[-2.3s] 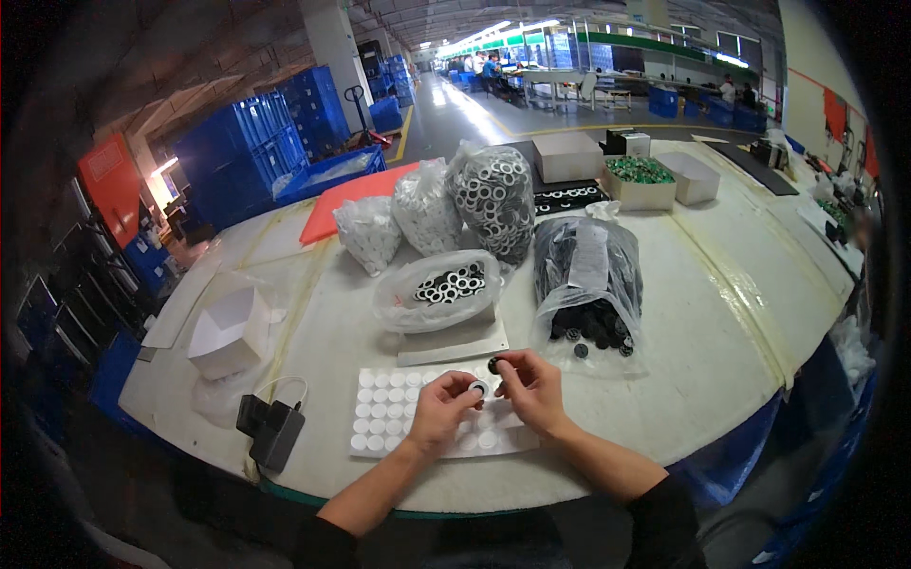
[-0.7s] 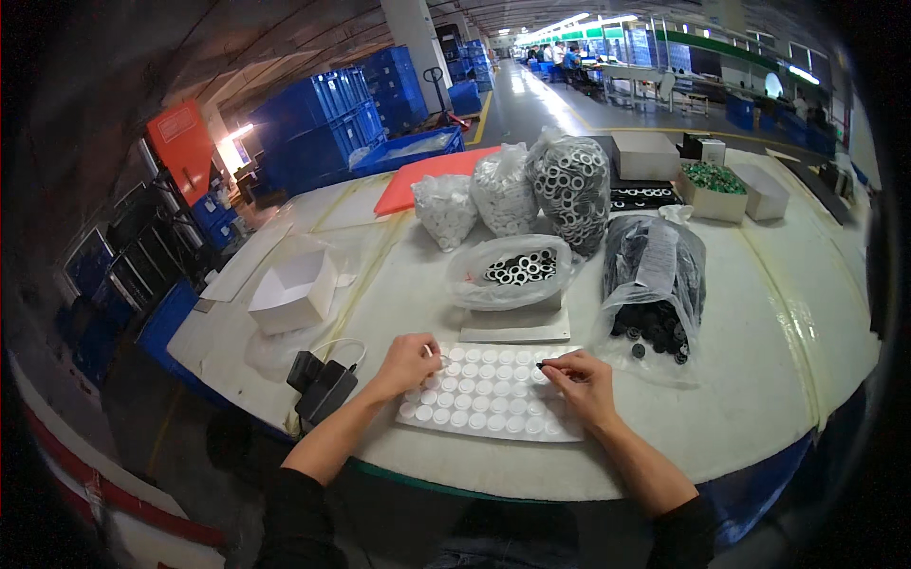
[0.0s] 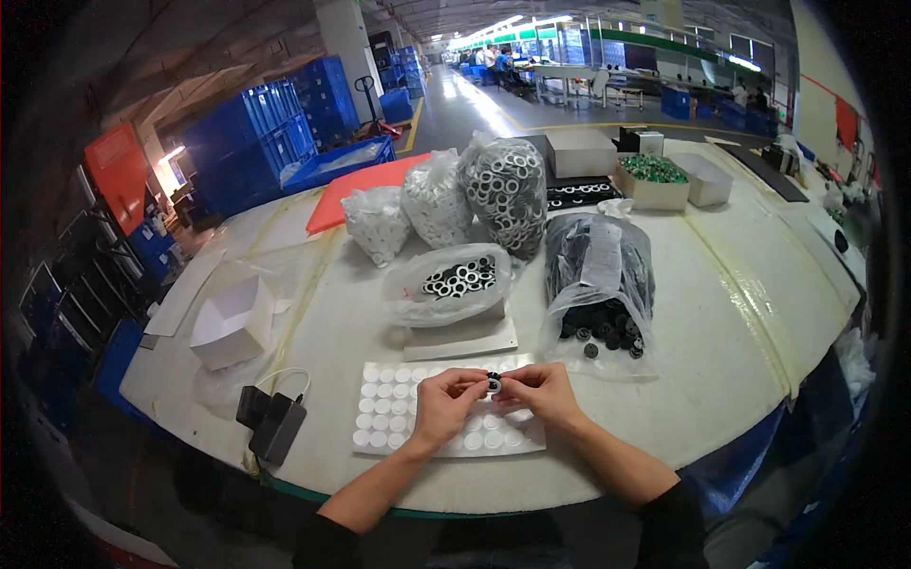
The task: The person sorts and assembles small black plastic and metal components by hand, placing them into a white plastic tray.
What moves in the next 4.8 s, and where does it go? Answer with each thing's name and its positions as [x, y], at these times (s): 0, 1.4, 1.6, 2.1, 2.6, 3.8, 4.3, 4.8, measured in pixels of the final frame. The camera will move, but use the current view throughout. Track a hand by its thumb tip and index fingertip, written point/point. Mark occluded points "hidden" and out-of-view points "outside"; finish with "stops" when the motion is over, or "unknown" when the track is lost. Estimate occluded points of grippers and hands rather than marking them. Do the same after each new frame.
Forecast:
black round plastic cap: [492, 380] [496, 399] [497, 404] [501, 386] [498, 385] hidden hidden hidden
black round plastic cap: hidden hidden hidden hidden hidden [537, 355] [535, 361] [510, 375]
left hand: [483, 381]/[485, 376] [494, 396]/[493, 393] [496, 404]/[495, 404] [492, 384]/[497, 386] [487, 383]/[492, 381] [455, 270]/[452, 268] unknown
right hand: [504, 381]/[498, 381] [506, 398]/[507, 397] [507, 403]/[509, 404] [506, 381]/[511, 387] [510, 376]/[508, 378] [539, 364]/[540, 357] [535, 369]/[537, 360] [512, 383]/[514, 375]

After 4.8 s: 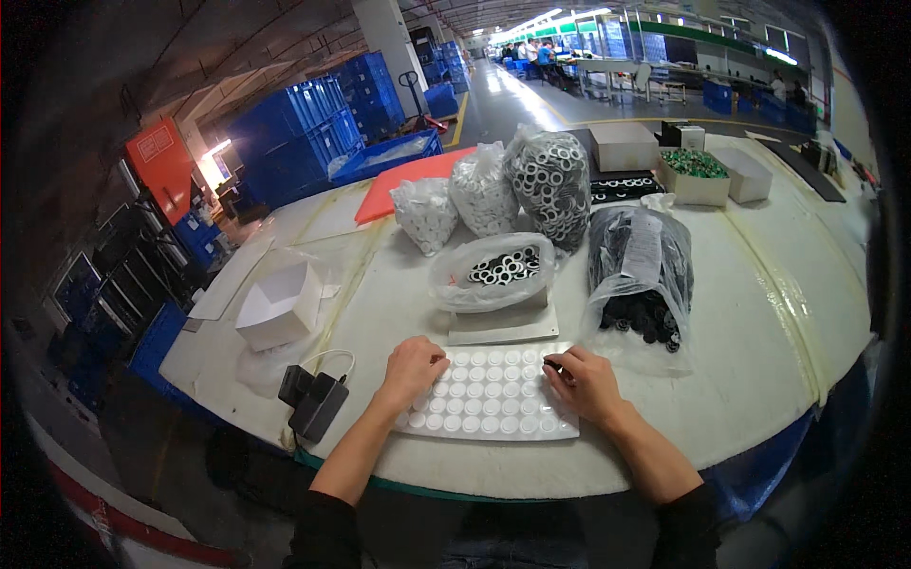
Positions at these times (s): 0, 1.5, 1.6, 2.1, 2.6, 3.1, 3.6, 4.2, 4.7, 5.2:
black round plastic cap: [549, 363] [535, 362] [537, 363] [540, 379] [541, 371] [538, 378] [545, 369] [541, 365] [548, 374] [482, 339]
left hand: [444, 359]/[440, 357] [525, 365]/[527, 361] [526, 365]/[528, 361] [532, 372]/[534, 365] [532, 376]/[537, 369] [533, 385]/[536, 381] [535, 371]/[542, 370] [531, 360]/[540, 365] [544, 371]/[545, 374] [474, 335]/[476, 336]
right hand: [550, 371]/[553, 363] [545, 366]/[536, 363] [546, 367]/[536, 364] [549, 376]/[546, 380] [549, 371]/[546, 376] [543, 381]/[550, 386] [553, 361]/[557, 368] [581, 341]/[578, 335] [563, 350]/[560, 360] [644, 327]/[653, 319]

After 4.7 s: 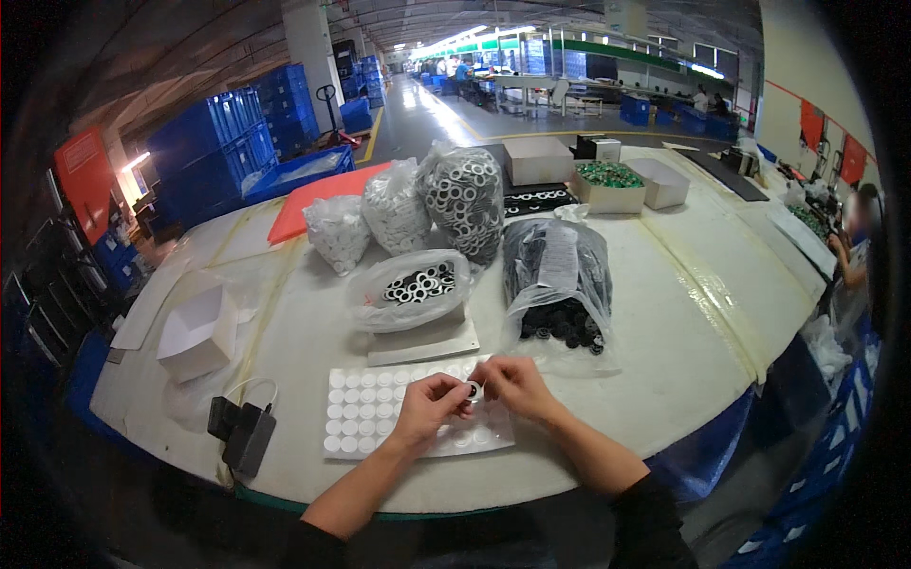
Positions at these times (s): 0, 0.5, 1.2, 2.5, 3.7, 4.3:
black round plastic cap: [471, 390] [400, 361] hidden hidden hidden hidden
black round plastic cap: hidden hidden [569, 347] [439, 407] [439, 396] [446, 409]
left hand: [466, 388]/[468, 391] [391, 358]/[393, 360] [360, 317]/[358, 306] [352, 458]/[347, 459] [432, 399]/[431, 396] [434, 404]/[435, 400]
right hand: [483, 365]/[481, 375] [562, 335]/[570, 326] [575, 355]/[578, 343] [440, 417]/[443, 400] [448, 395]/[441, 395] [454, 402]/[456, 409]

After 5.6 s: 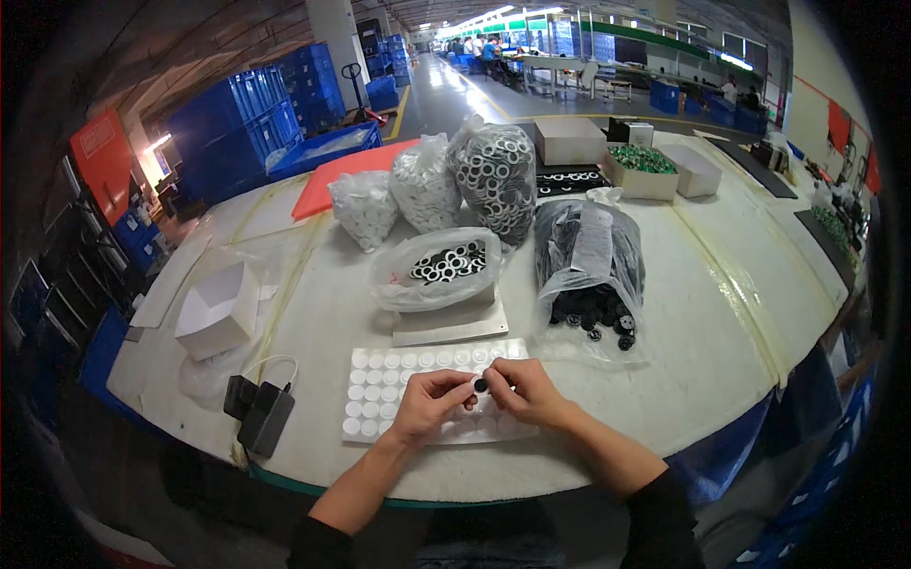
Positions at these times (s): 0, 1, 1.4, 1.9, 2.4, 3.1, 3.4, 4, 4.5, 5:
black round plastic cap: [480, 384] [480, 382] [475, 384] [436, 374] hidden hidden hidden hidden hidden hidden
black round plastic cap: hidden hidden hidden hidden [568, 338] [495, 371] [499, 371] [479, 384] [465, 382] [474, 366]
white adhesive ring: [480, 384] [480, 382] [475, 384] [436, 374] hidden hidden hidden hidden hidden hidden
white adhesive ring: hidden hidden hidden hidden hidden hidden hidden hidden [431, 371] [476, 370]
left hand: [470, 393]/[477, 383] [470, 382]/[476, 378] [467, 386]/[474, 373] [452, 380]/[453, 371] [448, 301]/[446, 289] [373, 434]/[368, 427] [378, 415]/[371, 413] [369, 408]/[363, 408] [426, 380]/[425, 377] [470, 372]/[467, 369]
right hand: [486, 379]/[492, 386] [483, 381]/[487, 378] [483, 379]/[489, 383] [600, 327]/[612, 322] [569, 342]/[573, 337] [497, 381]/[503, 372] [500, 379]/[507, 369] [484, 384]/[485, 381] [474, 381]/[471, 379] [487, 371]/[479, 367]

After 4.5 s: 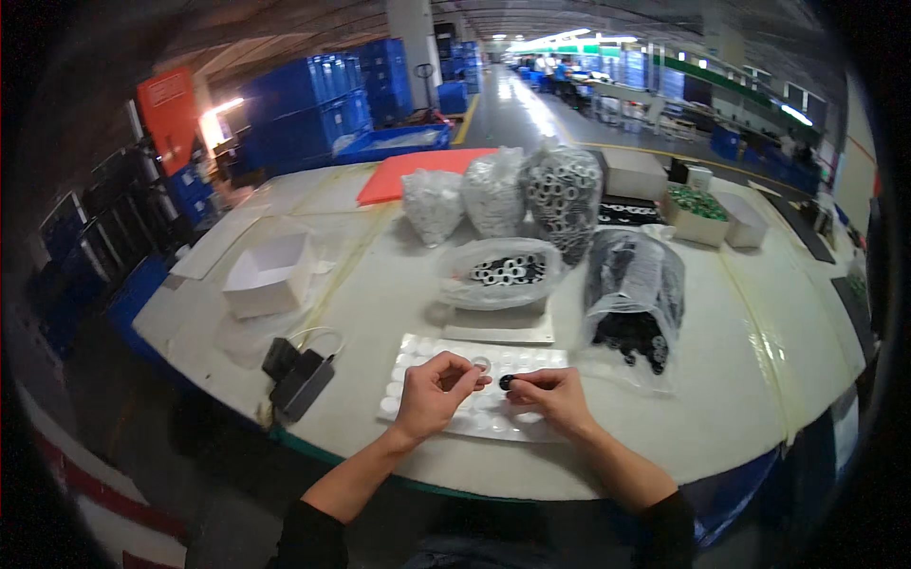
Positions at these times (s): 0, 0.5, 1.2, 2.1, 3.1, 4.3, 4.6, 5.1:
black round plastic cap: [507, 383] [519, 369] [526, 383] [516, 395] [524, 383] [509, 338] hidden hidden
black round plastic cap: hidden hidden hidden hidden hidden hidden [616, 345] [569, 370]
white adhesive ring: [481, 366] [520, 373] [526, 383] [517, 394] [523, 384] [509, 338] hidden hidden
left hand: [475, 373]/[474, 370] [514, 374]/[512, 371] [516, 383]/[517, 376] [513, 390]/[515, 384] [517, 381]/[520, 380] [518, 342]/[519, 338] [541, 267]/[535, 263] [421, 365]/[417, 359]
right hand: [516, 383]/[512, 381] [530, 375]/[522, 372] [534, 387]/[536, 390] [522, 400]/[530, 396] [534, 378]/[532, 395] [642, 360]/[643, 361] [616, 351]/[620, 346] [572, 375]/[570, 374]

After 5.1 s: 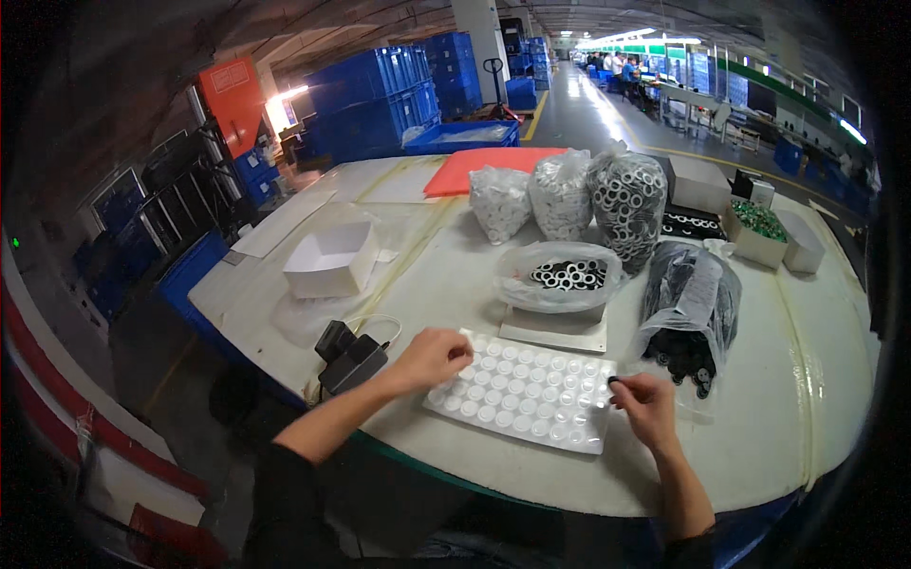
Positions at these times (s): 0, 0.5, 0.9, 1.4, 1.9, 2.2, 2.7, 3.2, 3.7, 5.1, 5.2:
black round plastic cap: [613, 381] [553, 389] [559, 379] [568, 372] [569, 369] [572, 381] [574, 381] [565, 395] [575, 375] hidden hidden
white adhesive ring: hidden hidden hidden [567, 366] [567, 375] [572, 381] [574, 381] [565, 395] [575, 375] hidden hidden
left hand: [469, 361]/[467, 354] [466, 383]/[462, 382] [444, 364]/[443, 366] [558, 365]/[557, 361] [558, 370]/[557, 366] [565, 371]/[564, 369] [568, 382]/[572, 376] [562, 391]/[571, 383] [569, 372]/[577, 375] [559, 374]/[564, 360] [558, 372]/[562, 358]
right hand: [616, 387]/[614, 385] [557, 391]/[552, 391] [565, 381]/[558, 382] [579, 374]/[570, 370] [580, 375]/[571, 369] [582, 380]/[576, 383] [579, 386]/[578, 388] [571, 398]/[572, 398] [580, 374]/[582, 380] [694, 381]/[692, 383] [665, 368]/[664, 367]

